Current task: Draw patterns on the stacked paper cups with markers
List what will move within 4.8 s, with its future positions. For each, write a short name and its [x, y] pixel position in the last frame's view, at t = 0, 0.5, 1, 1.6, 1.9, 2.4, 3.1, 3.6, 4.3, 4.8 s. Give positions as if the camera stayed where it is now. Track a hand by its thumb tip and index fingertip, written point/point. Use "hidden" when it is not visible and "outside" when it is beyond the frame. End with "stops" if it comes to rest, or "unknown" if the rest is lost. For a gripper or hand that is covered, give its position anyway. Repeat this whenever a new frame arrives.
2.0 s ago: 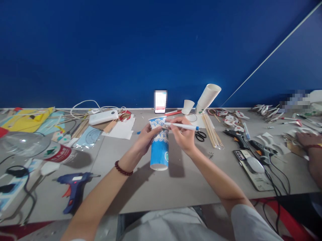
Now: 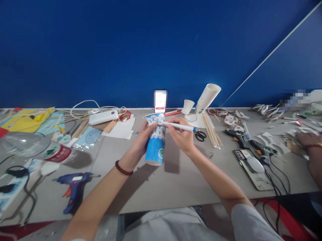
left hand: [158, 123]/[157, 119] [159, 123]/[157, 118] [159, 123]/[157, 118] [159, 124]/[157, 118] [159, 124]/[156, 117] [159, 124]/[156, 117] [159, 124]/[156, 117] [159, 124]/[156, 118] [155, 122]/[163, 121] [156, 123]/[163, 122]

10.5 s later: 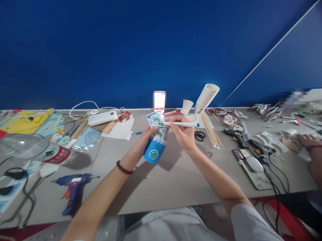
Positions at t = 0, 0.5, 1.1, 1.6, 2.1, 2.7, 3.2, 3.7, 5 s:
left hand: [159, 126]/[162, 121] [160, 127]/[162, 121] [159, 127]/[161, 122] [160, 127]/[161, 121] [160, 127]/[161, 121] [160, 127]/[161, 121] [160, 127]/[161, 122] [159, 127]/[160, 121] [158, 126]/[166, 128]

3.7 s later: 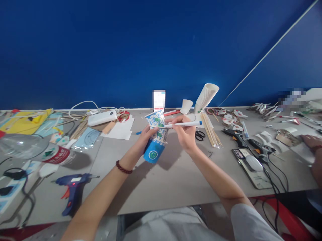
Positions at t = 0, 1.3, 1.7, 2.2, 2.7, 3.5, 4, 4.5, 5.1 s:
left hand: [159, 127]/[160, 121] [157, 126]/[166, 128] stops

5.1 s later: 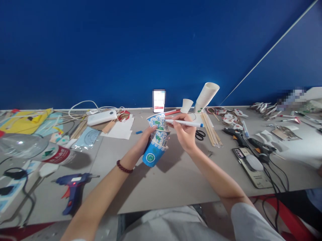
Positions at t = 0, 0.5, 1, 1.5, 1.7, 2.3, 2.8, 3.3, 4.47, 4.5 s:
left hand: [157, 126]/[166, 127] [157, 126]/[166, 127] [157, 125]/[166, 125] [157, 124]/[167, 127] [157, 123]/[166, 127] [156, 122]/[163, 122] stops

